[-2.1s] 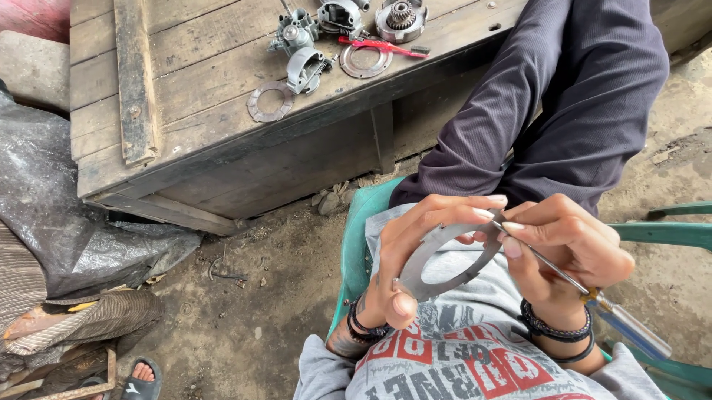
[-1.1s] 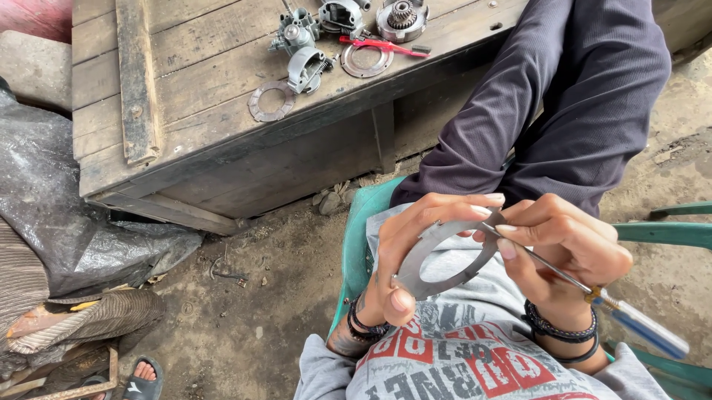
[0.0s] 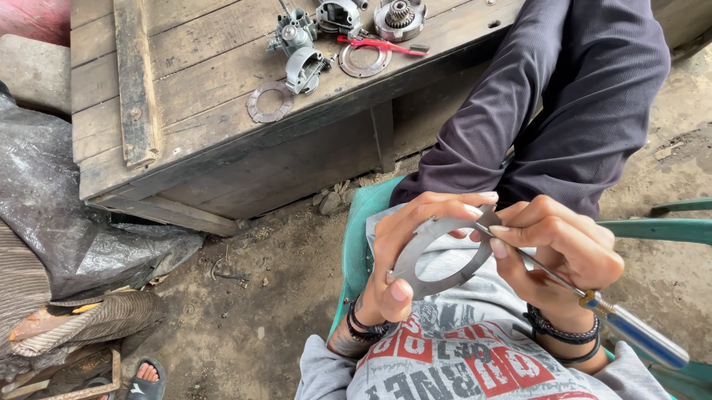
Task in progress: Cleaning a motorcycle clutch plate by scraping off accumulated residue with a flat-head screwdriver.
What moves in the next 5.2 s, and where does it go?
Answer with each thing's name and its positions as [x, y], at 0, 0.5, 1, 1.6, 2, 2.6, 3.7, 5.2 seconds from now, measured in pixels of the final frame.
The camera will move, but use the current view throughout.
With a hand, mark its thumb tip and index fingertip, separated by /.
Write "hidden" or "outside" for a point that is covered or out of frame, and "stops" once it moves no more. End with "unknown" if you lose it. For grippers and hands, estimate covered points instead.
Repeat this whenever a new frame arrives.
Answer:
blue-handled flat-head screwdriver: [586, 296] [593, 287] [591, 290] [594, 277] [598, 277] [591, 276] [586, 288] [573, 292]
left hand: [405, 284]/[476, 217] [412, 281]/[477, 215] [416, 280]/[480, 216] [425, 277]/[477, 208] [426, 283]/[480, 211] [425, 259]/[476, 203] [429, 281]/[477, 210] [429, 279]/[475, 212]
right hand: [494, 231]/[505, 239] [499, 225]/[508, 232] [504, 223]/[513, 233] [501, 219]/[507, 227] [505, 219]/[512, 228] [496, 217]/[507, 227] [498, 221]/[503, 228] [493, 222]/[498, 225]

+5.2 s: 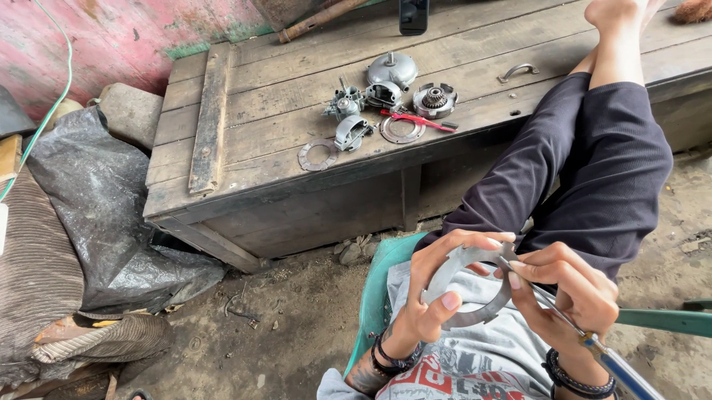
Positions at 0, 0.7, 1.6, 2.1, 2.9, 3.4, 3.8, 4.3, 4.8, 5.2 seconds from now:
blue-handled flat-head screwdriver: [585, 337] [590, 332] [573, 344] [588, 334] [562, 336] [570, 337] [569, 337] [577, 338] [572, 331] [578, 339]
right hand: [513, 268]/[518, 271] [507, 276]/[518, 287] [515, 296]/[513, 280] [524, 281]/[536, 277] [510, 278]/[514, 278] [511, 274]/[521, 283] [510, 279]/[519, 278] [510, 280]/[518, 284] [511, 273]/[520, 278] [511, 279]/[521, 282]

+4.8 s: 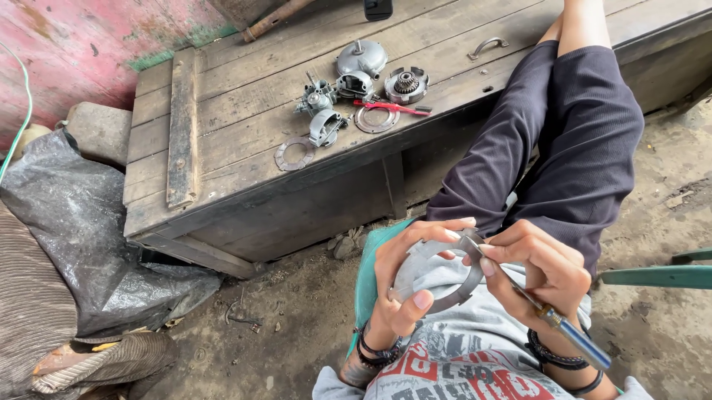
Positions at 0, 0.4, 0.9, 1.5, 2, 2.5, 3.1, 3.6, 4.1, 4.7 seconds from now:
blue-handled flat-head screwdriver: [543, 310] [549, 317] [553, 314] [552, 313] [550, 316] [555, 311] [556, 318] [554, 317] [555, 320] [568, 318]
right hand: [481, 258]/[490, 261] [482, 264]/[492, 265] [483, 264]/[496, 269] [481, 264]/[494, 270] [483, 263]/[493, 267] [485, 262]/[493, 265] [484, 269]/[493, 272] [482, 269]/[490, 268] [482, 270]/[494, 273] [492, 279]/[500, 273]

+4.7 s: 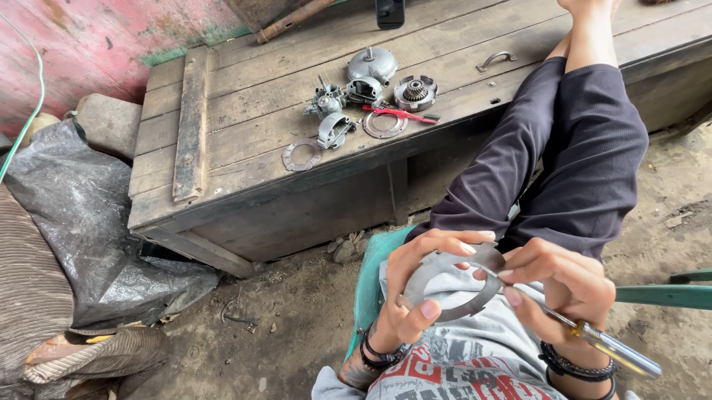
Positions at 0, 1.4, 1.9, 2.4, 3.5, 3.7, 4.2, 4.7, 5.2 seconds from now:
blue-handled flat-head screwdriver: [575, 326] [554, 325] [561, 322] [564, 326] [564, 319] [566, 327] [564, 321] [566, 323] [559, 323]
right hand: [501, 284]/[508, 280] [492, 270]/[497, 269] [492, 271]/[498, 274] [490, 275]/[496, 275] [497, 265]/[502, 271] [495, 273]/[500, 275] [499, 268]/[504, 272] [495, 273]/[499, 274] [501, 271]/[501, 266]

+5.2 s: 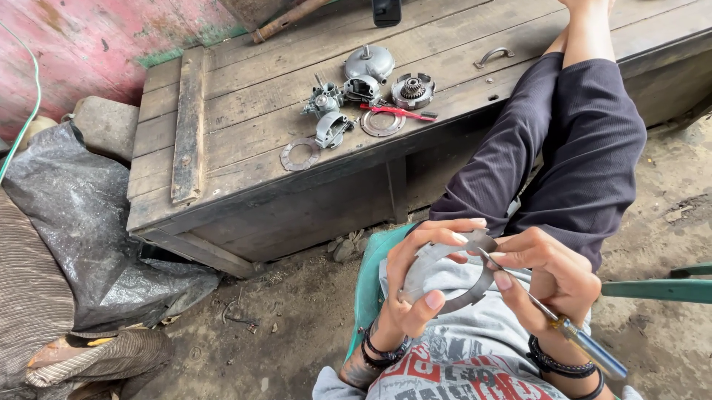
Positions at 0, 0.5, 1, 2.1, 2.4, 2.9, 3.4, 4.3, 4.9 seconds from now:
grey steel clutch plate ring: [448, 274] [450, 276] [460, 266] [451, 264] [452, 266] stops
blue-handled flat-head screwdriver: [557, 320] [551, 325] [546, 322] [518, 313] [527, 316] [532, 318] [535, 319] [539, 320] [546, 322]
left hand: [443, 293]/[462, 245] [448, 298]/[469, 248] [451, 250]/[472, 244] [447, 244]/[465, 235] [444, 242]/[460, 237] [450, 246]/[467, 237] stops
right hand: [500, 269]/[499, 264] [492, 267]/[492, 263] [488, 268]/[488, 261] [470, 259]/[474, 256] [469, 259]/[472, 264] [475, 261]/[478, 261] [479, 256]/[479, 263] [482, 258]/[484, 261] [482, 262]/[484, 268]

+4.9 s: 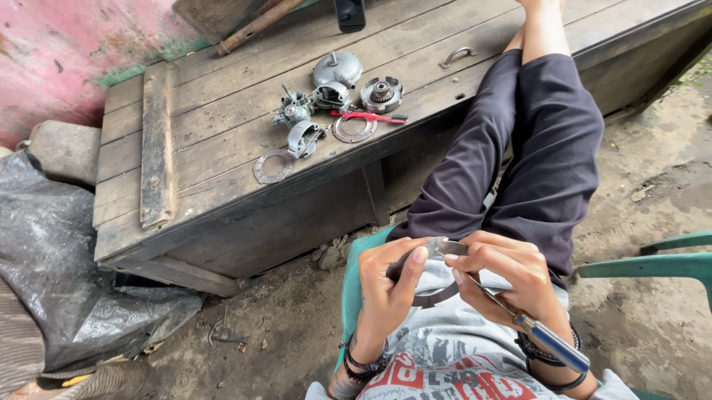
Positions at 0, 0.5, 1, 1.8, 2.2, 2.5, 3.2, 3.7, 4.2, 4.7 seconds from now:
grey steel clutch plate ring: [428, 272] [433, 272] [433, 272] [435, 272] [436, 273] [436, 273] [432, 272] [430, 275] [446, 272] [469, 266]
blue-handled flat-head screwdriver: [518, 318] [525, 313] [524, 310] [528, 319] [533, 318] [533, 317] [529, 311] [532, 317] [555, 319] [568, 328]
left hand: [422, 249]/[438, 245] [426, 252]/[439, 246] [427, 251]/[440, 244] [429, 251]/[441, 245] [430, 251]/[442, 244] [430, 251]/[441, 246] [426, 249]/[441, 252] [425, 252]/[439, 252] [444, 245]/[461, 240] [451, 257]/[480, 233]
right hand: [454, 262]/[457, 269] [462, 261]/[463, 267] [459, 259]/[463, 263] [461, 263]/[465, 272] [466, 263]/[468, 270] [465, 260]/[470, 268] [461, 259]/[460, 261] [462, 264]/[469, 272] [482, 263]/[479, 264] [506, 258]/[511, 256]

